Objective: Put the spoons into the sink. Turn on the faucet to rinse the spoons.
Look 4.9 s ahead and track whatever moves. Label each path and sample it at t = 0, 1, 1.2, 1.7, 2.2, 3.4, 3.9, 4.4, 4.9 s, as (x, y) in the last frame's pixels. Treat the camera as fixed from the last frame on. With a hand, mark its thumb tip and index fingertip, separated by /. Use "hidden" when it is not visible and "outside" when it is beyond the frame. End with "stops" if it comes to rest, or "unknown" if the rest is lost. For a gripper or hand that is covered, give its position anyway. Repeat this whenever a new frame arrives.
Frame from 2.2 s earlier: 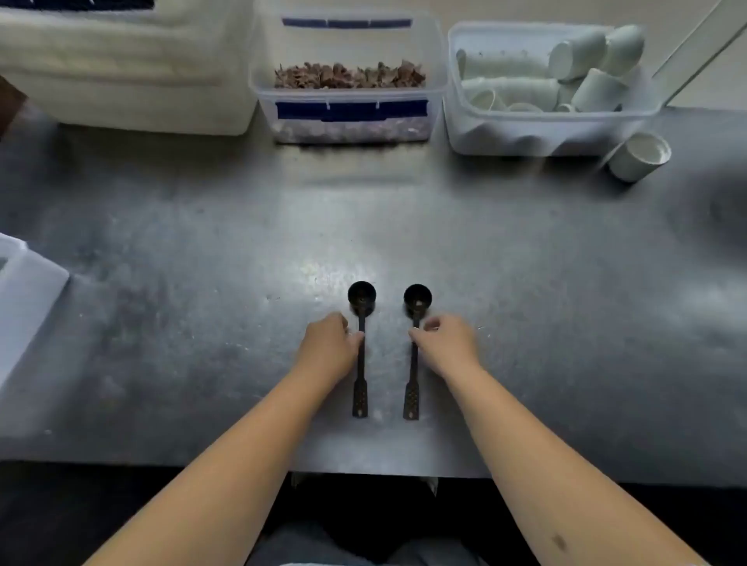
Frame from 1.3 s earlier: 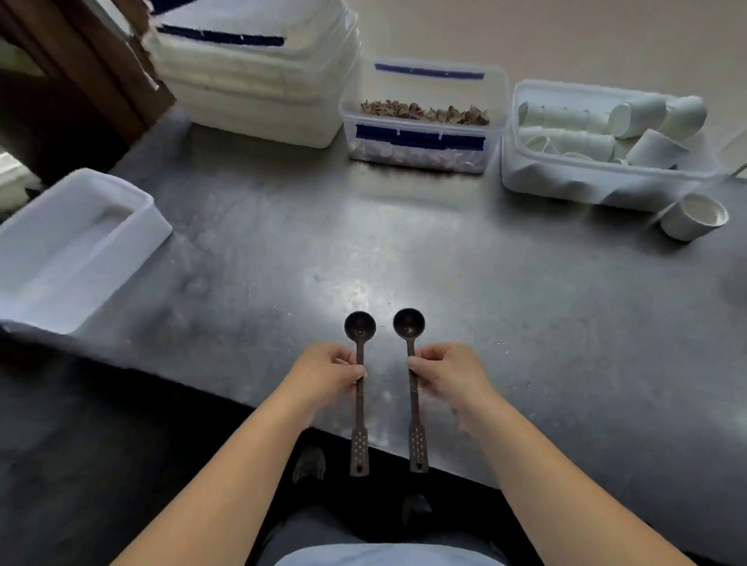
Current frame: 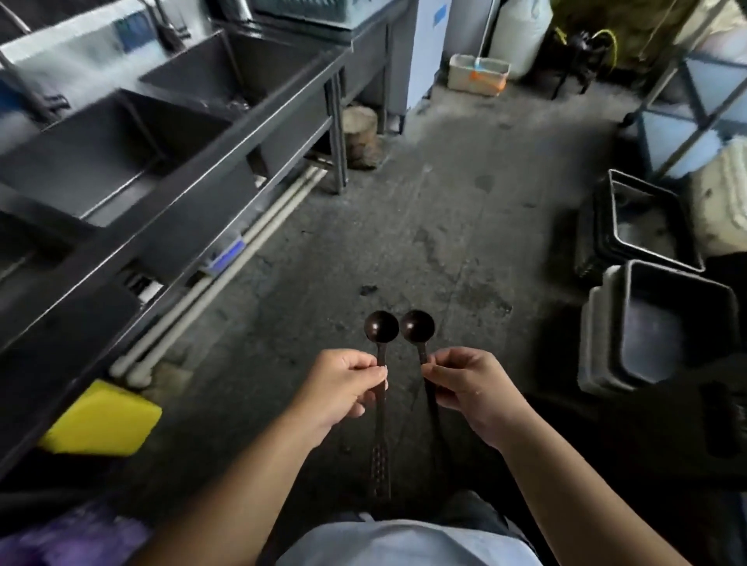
dark long-handled measuring spoon: (381, 403) (211, 156) (161, 130) (124, 102) (134, 162) (125, 163) stops
dark long-handled measuring spoon: (430, 399) (241, 158) (190, 134) (151, 113) (168, 161) (168, 180) stops
steel faucet lever handle: hidden (58, 90) (58, 90) (58, 90) (58, 90) (58, 90) (60, 93) (66, 100) (72, 107)
left hand: (383, 371)/(386, 380) (211, 167)/(213, 165) (167, 145)/(166, 140) (128, 120)/(129, 117) (136, 176)/(137, 177) (127, 192)/(135, 204) (47, 91)/(31, 93) (48, 95)/(35, 96) (50, 94)/(37, 94)
right hand: (422, 370)/(422, 373) (224, 149)/(223, 155) (173, 125)/(176, 133) (140, 110)/(135, 109) (163, 159)/(160, 157) (157, 167)/(164, 167) (49, 90)/(58, 97) (64, 101)/(64, 99) (68, 108)/(73, 114)

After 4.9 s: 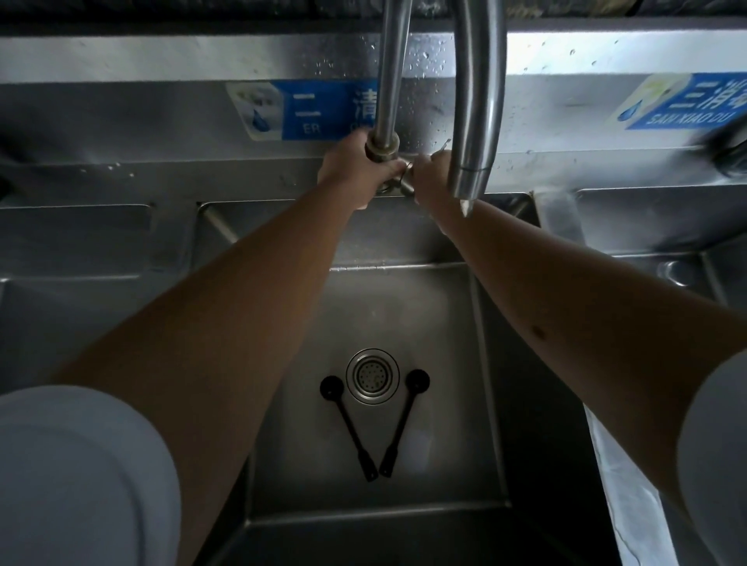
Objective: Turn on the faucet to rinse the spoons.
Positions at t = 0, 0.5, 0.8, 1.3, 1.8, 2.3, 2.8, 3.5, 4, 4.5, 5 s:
dark long-handled measuring spoon: (403, 422) (403, 422) (403, 422) (396, 441) (430, 475) (426, 443) (423, 356) (434, 479) (452, 530) (595, 531) outside
left hand: (404, 164)/(389, 146) (389, 318)/(389, 312) (402, 404)/(401, 401) (397, 425)/(402, 422) (410, 415)/(414, 410) (413, 361)/(426, 376) (414, 326)/(430, 307) (427, 435)/(437, 435) (444, 465)/(455, 465) (597, 455)/(592, 453) outside/(746, 405)
right hand: (418, 168)/(415, 175) (393, 324)/(384, 340) (394, 403)/(395, 406) (393, 425)/(391, 432) (412, 447)/(408, 452) (413, 410)/(403, 410) (413, 334)/(401, 326) (427, 443)/(407, 451) (437, 477)/(418, 482) (576, 483)/(571, 489) outside/(744, 421)

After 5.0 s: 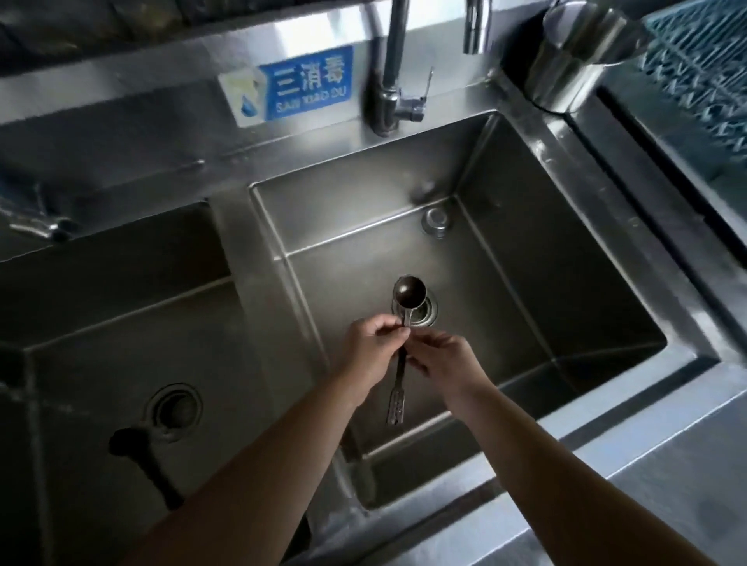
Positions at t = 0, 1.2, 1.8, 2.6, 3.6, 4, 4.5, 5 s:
dark long-handled measuring spoon: (158, 476) (158, 476) (158, 476) (145, 478) (171, 481) (122, 442) outside (138, 487)
dark long-handled measuring spoon: (403, 350) (393, 370) stops
left hand: (406, 332)/(406, 326) (388, 319)/(378, 305) (118, 462)/(135, 449) (139, 450)/(135, 460) (146, 416)/(153, 417) (109, 408)/(131, 399) outside (135, 445)/(141, 446)
right hand: (401, 340)/(394, 342) (390, 326)/(397, 326) (126, 453)/(132, 444) (131, 467)/(123, 477) (148, 460)/(142, 466) (103, 425)/(88, 429) outside (117, 472)/(104, 482)

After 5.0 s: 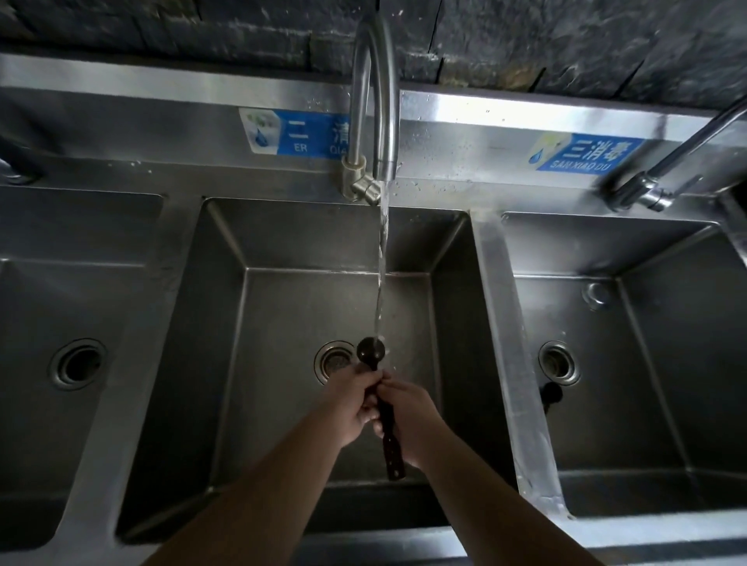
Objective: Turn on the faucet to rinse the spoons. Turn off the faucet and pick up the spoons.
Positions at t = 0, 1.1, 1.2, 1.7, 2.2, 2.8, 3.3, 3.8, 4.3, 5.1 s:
dark long-handled measuring spoon: (384, 408) (394, 431) (397, 444) (463, 447) (630, 395) (534, 401) (527, 403) stops
left hand: (381, 376)/(387, 378) (384, 393)/(389, 397) (390, 407)/(394, 409) (465, 400)/(474, 400) (618, 369)/(620, 364) (535, 390)/(530, 384) (529, 387)/(516, 379) (578, 313)/(560, 297) (400, 309)/(379, 289) (350, 262)/(349, 233)
right hand: (378, 390)/(364, 393) (381, 411)/(376, 409) (385, 425)/(381, 423) (459, 423)/(449, 411) (617, 385)/(616, 376) (537, 395)/(531, 398) (532, 395)/(528, 405) (564, 332)/(547, 324) (388, 336)/(393, 299) (349, 267)/(363, 255)

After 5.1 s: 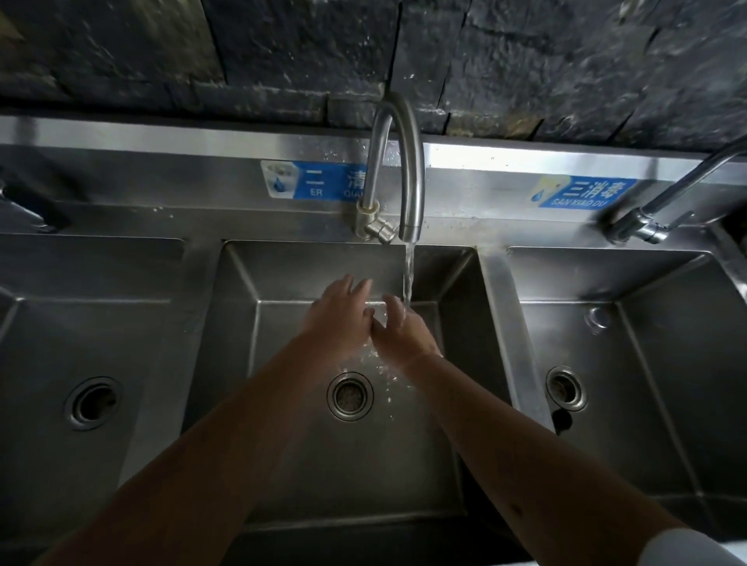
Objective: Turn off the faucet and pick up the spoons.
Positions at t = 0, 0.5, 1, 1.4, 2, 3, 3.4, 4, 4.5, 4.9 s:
left hand: (369, 306)/(366, 276) (372, 246)/(376, 200) (367, 244)/(378, 199) (361, 250)/(380, 197) (378, 307)/(384, 254) (413, 525)/(374, 426) outside/(442, 470) (647, 564)/(633, 476) (665, 518)/(654, 454) (652, 462)/(631, 408)
right hand: (369, 311)/(380, 296) (389, 242)/(401, 226) (376, 241)/(389, 214) (394, 254)/(397, 235) (394, 300)/(390, 262) (446, 548)/(462, 421) outside/(522, 473) outside/(729, 529) (703, 552)/(728, 485) (659, 471)/(668, 423)

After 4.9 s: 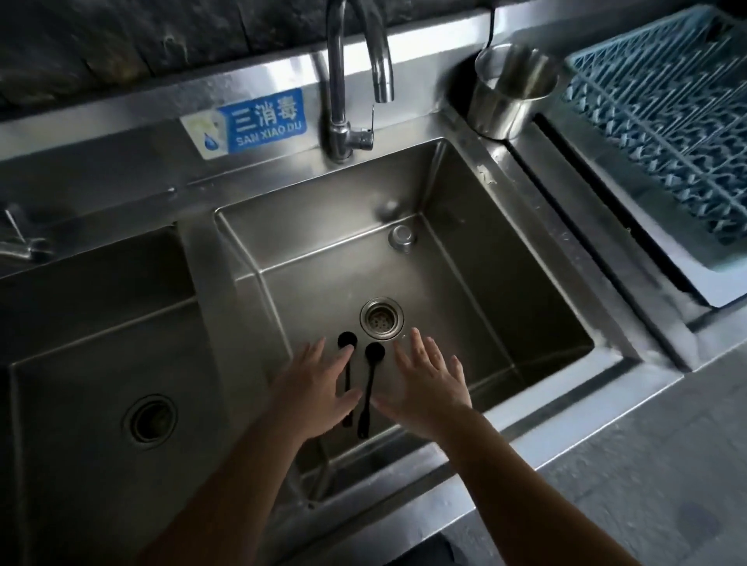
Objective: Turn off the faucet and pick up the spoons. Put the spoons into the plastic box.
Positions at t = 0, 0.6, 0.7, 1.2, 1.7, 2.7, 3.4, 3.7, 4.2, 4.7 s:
dark long-handled measuring spoon: (348, 379) (348, 379) (348, 379) (344, 377) (346, 360) (273, 491) outside outside hidden hidden
dark long-handled measuring spoon: (369, 390) (369, 390) (369, 390) (365, 385) (373, 353) (334, 492) outside hidden hidden hidden
left hand: (361, 389)/(349, 339) (358, 373)/(349, 368) (353, 368)/(342, 364) (346, 360)/(342, 362) (340, 341)/(345, 345) (267, 437)/(275, 438) outside outside unknown
right hand: (369, 394)/(393, 337) (361, 382)/(375, 382) (363, 381)/(377, 383) (363, 373)/(368, 383) (367, 337)/(364, 337) (315, 430)/(325, 446) outside unknown

